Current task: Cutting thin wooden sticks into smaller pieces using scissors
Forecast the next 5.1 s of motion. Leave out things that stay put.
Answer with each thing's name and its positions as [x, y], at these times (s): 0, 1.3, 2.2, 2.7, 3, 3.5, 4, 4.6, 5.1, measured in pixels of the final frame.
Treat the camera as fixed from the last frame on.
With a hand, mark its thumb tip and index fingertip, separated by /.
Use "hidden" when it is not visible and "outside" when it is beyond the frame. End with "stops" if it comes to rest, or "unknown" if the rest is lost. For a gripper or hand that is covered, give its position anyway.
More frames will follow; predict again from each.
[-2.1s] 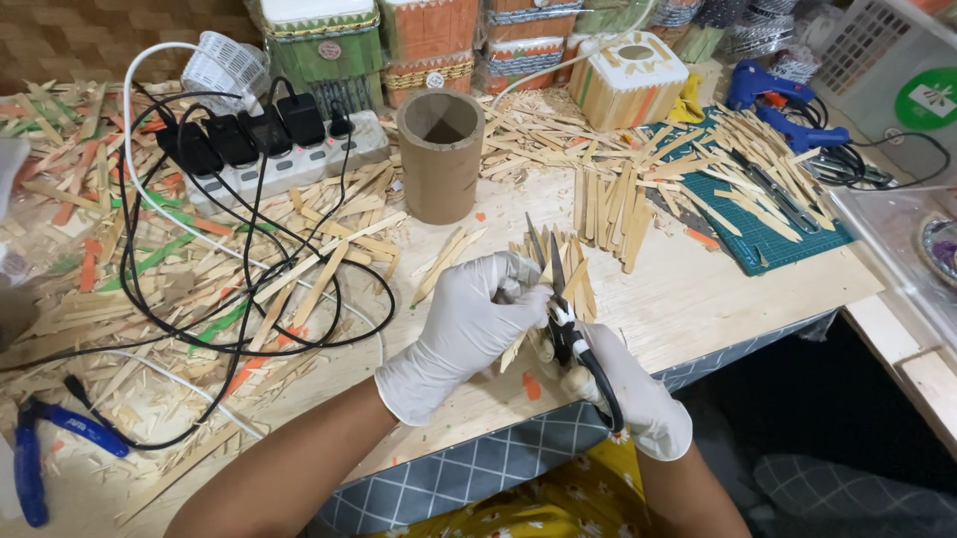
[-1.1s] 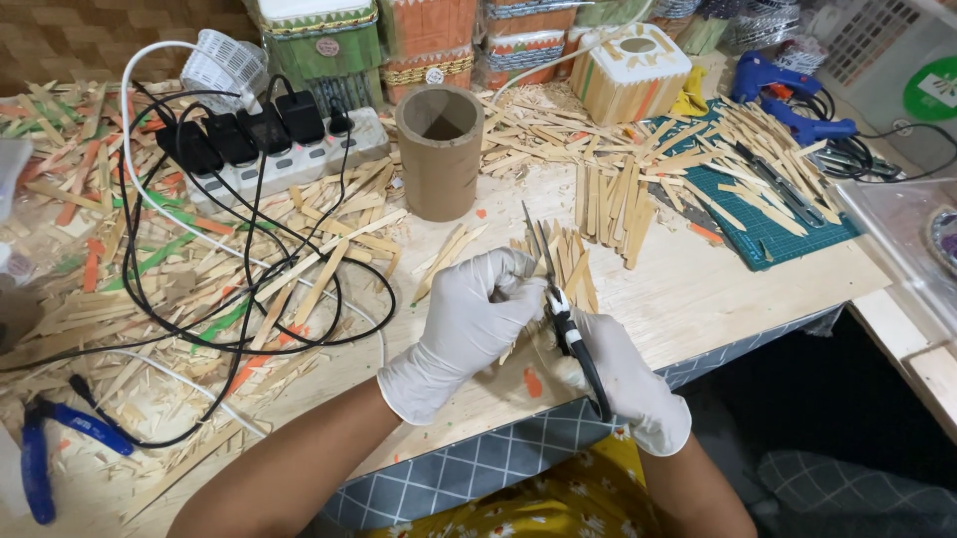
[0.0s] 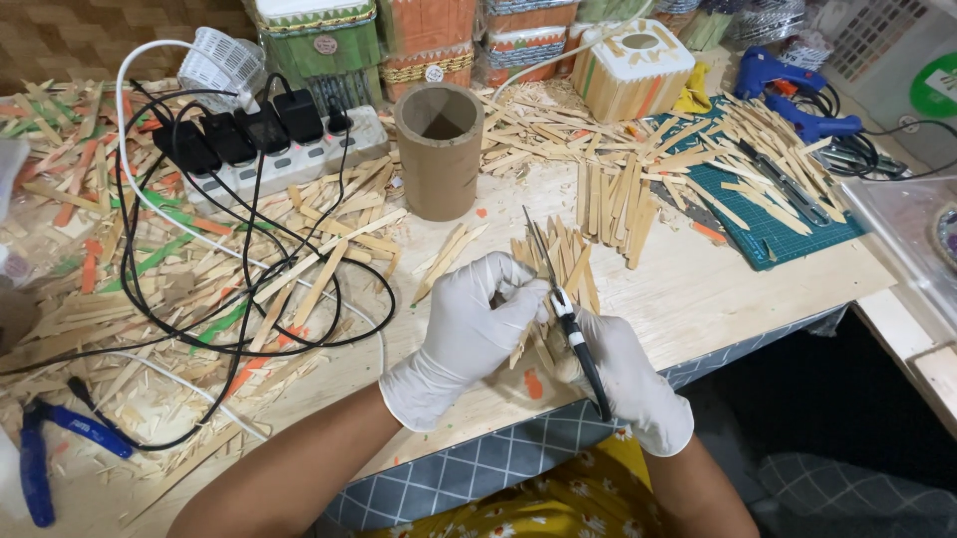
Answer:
black and white scissors: [565, 312] [574, 313] [570, 312] [567, 315] [569, 315] [651, 309] [629, 295] [620, 313] [687, 278]
thin pointed wooden stick: [531, 326] [535, 307] [538, 313] [534, 314] [535, 315] [545, 272] [565, 303] [573, 320] [589, 261]
left hand: [536, 280]/[534, 289] [548, 289]/[549, 286] [545, 287]/[548, 285] [541, 286]/[545, 290] [545, 290]/[547, 290] [541, 276]/[541, 285] [542, 307]/[534, 314] [541, 296]/[556, 298] [579, 305]/[573, 280]
right hand: [550, 367]/[565, 351] [562, 370]/[567, 359] [551, 359]/[566, 357] [552, 361]/[564, 359] [548, 359]/[563, 358] [610, 346]/[621, 350] [575, 312]/[593, 298] [565, 331]/[586, 319] [590, 296]/[620, 290]

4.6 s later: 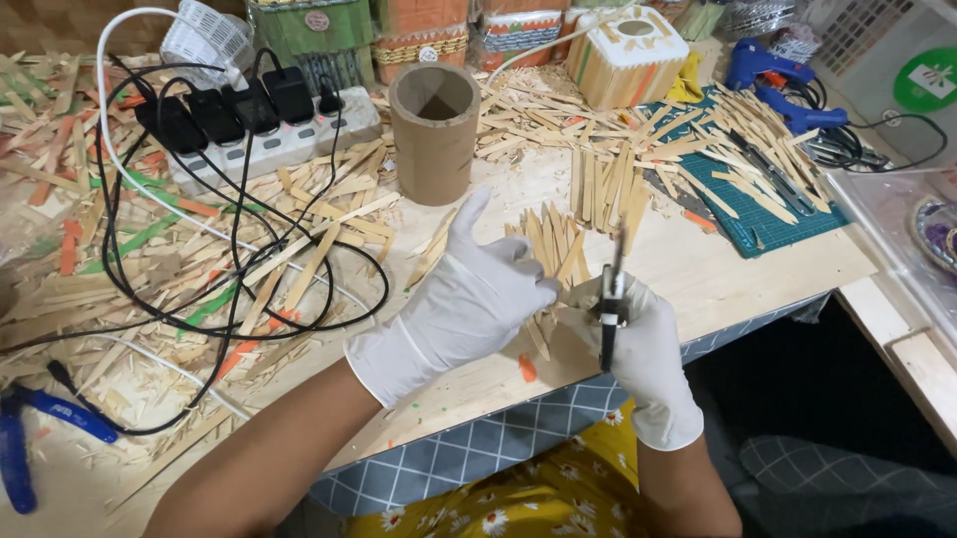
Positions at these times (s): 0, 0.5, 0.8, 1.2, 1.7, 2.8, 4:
black and white scissors: [612, 296] [678, 261] [638, 257] [675, 284] [617, 318] [569, 303] [565, 310]
thin pointed wooden stick: [565, 302] [581, 244] [536, 257] [545, 214] [595, 226] [582, 222] [579, 223]
left hand: [534, 277]/[549, 279] [572, 287]/[566, 263] [559, 286]/[551, 276] [544, 258]/[547, 252] [565, 296]/[559, 279] [552, 283]/[542, 270] [548, 287]/[539, 281]
right hand: [557, 314]/[578, 302] [582, 279]/[612, 273] [550, 278]/[570, 272] [592, 295]/[602, 290] [611, 375]/[584, 346] [536, 349]/[545, 346] [541, 359]/[561, 350]

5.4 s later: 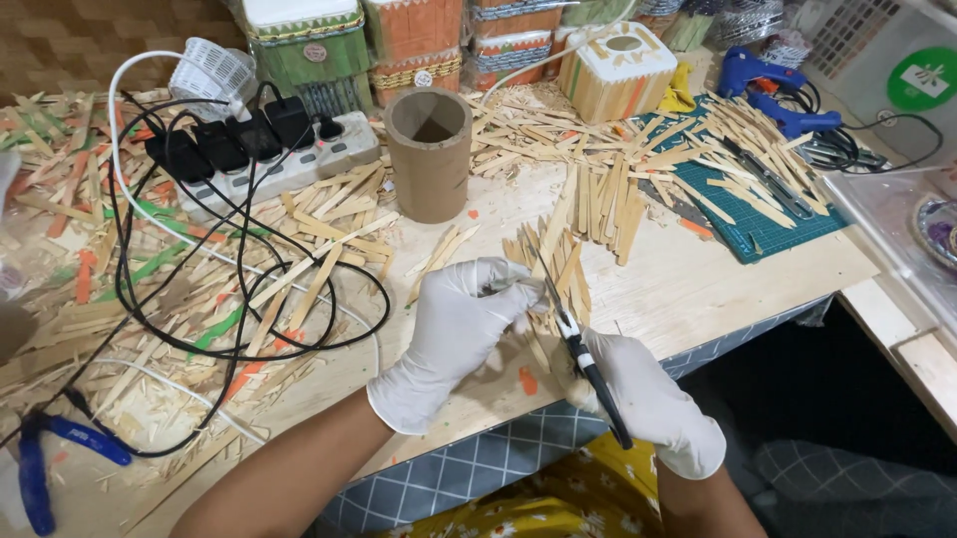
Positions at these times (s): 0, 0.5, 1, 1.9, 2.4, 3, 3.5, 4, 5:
black and white scissors: [571, 333] [570, 325] [570, 325] [565, 322] [566, 324] [586, 293] [585, 287] [568, 290] [559, 300]
thin pointed wooden stick: [555, 232] [573, 239] [570, 242] [565, 243] [560, 237] [553, 281] [562, 264] [548, 274] [524, 277]
left hand: [530, 290]/[537, 283] [547, 300]/[544, 303] [545, 301]/[543, 303] [545, 296]/[540, 297] [535, 290]/[533, 282] [542, 286]/[543, 288] [561, 252]/[558, 245] [547, 264]/[545, 273] [534, 260]/[539, 268]
right hand: [565, 381]/[575, 373] [572, 379]/[578, 378] [568, 375]/[575, 374] [549, 378]/[560, 355] [542, 382]/[560, 354] [580, 335]/[581, 345] [568, 322]/[579, 317] [558, 335]/[568, 358] [545, 341]/[564, 343]

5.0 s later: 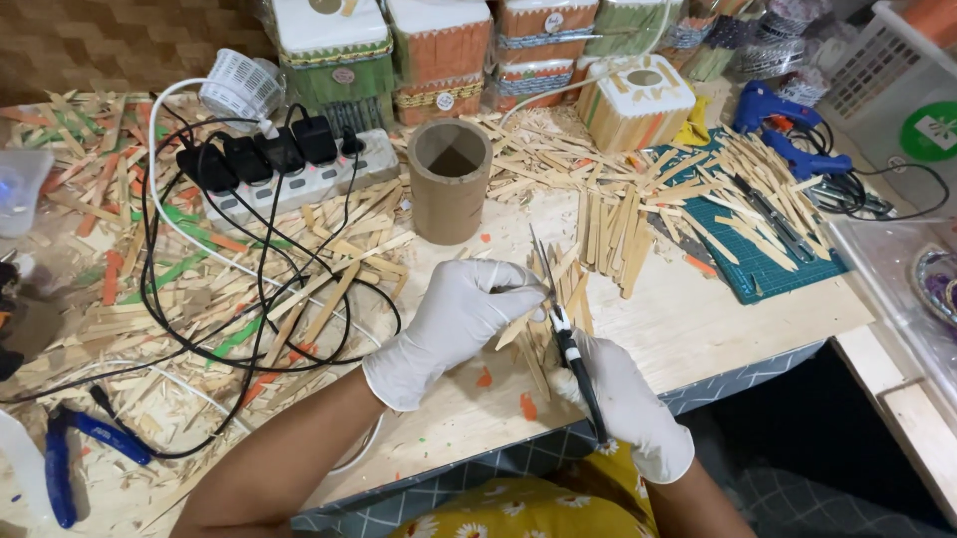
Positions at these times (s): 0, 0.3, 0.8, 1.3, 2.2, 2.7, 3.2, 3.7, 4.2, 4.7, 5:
black and white scissors: [562, 329] [565, 327] [562, 327] [562, 327] [574, 330] [571, 330] [569, 330] [573, 335] [581, 339] [652, 342] [649, 196]
thin pointed wooden stick: [531, 311] [534, 305] [534, 308] [537, 310] [538, 322] [538, 321] [540, 322] [544, 328] [552, 337] [496, 314] [448, 293]
left hand: [542, 295]/[546, 303] [541, 298]/[543, 299] [537, 299]/[537, 304] [540, 297]/[540, 307] [549, 303]/[554, 301] [548, 304]/[549, 302] [549, 307]/[550, 312] [552, 310]/[555, 313] [556, 323]/[562, 321] [500, 304]/[501, 312] [442, 312]/[441, 310]
right hand: [546, 368]/[563, 369] [544, 369]/[561, 369] [540, 371]/[564, 368] [544, 373]/[567, 370] [566, 382]/[562, 377] [555, 370]/[565, 369] [552, 381]/[567, 370] [550, 380]/[564, 364] [560, 384]/[568, 371] [625, 379]/[642, 373] [641, 228]/[659, 227]

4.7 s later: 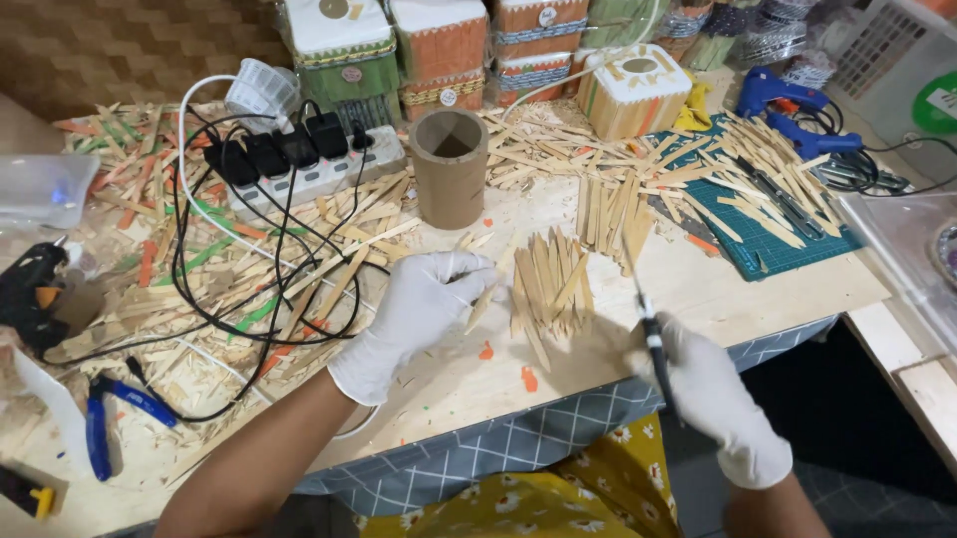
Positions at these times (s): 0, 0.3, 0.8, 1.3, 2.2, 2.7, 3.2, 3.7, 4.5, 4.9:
black and white scissors: [648, 317] [643, 178] [626, 196] [619, 204] [625, 202] [620, 201] [628, 187] [647, 321] [601, 351] [594, 341]
thin pointed wooden stick: [490, 288] [447, 272] [460, 265] stops
thin pointed wooden stick: hidden hidden hidden hidden hidden [511, 295] [513, 279] [504, 257] [578, 252] [617, 262]
left hand: [494, 277]/[494, 285] [441, 290]/[440, 287] [430, 274]/[427, 269] [449, 271]/[445, 267] [547, 359]/[507, 328] [511, 346]/[484, 324] [498, 326]/[493, 313] [508, 294]/[511, 293] [539, 308]/[542, 300] [564, 320]/[565, 307]
right hand: [621, 353]/[640, 349] [637, 210]/[654, 207] [627, 207]/[647, 203] [622, 210]/[639, 203] [622, 208]/[640, 205] [621, 213]/[636, 203] [630, 217]/[646, 206] [602, 346]/[598, 348] [579, 393]/[581, 387] [581, 390]/[586, 371]

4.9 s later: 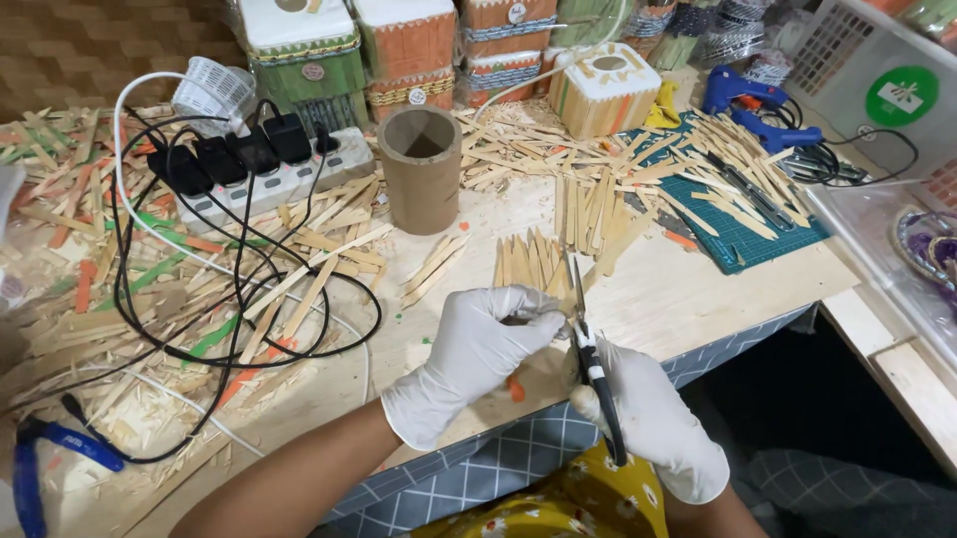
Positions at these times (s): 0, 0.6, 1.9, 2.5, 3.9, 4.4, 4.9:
black and white scissors: [586, 344] [593, 332] [658, 225] [665, 168] [556, 329] [550, 332] [550, 333]
thin pointed wooden stick: [607, 260] [520, 364] [593, 258] [575, 254] [570, 246] [566, 246] [559, 246]
left hand: [556, 323]/[555, 309] [551, 292]/[561, 317] [576, 281]/[578, 269] [543, 300]/[548, 308] [531, 303]/[520, 327] [526, 305]/[516, 328] [525, 308]/[519, 324]
right hand: [578, 396]/[579, 375] [581, 376]/[581, 387] [589, 258]/[604, 244] [592, 211]/[606, 208] [556, 389]/[554, 384] [552, 387]/[541, 383] [546, 383]/[540, 381]

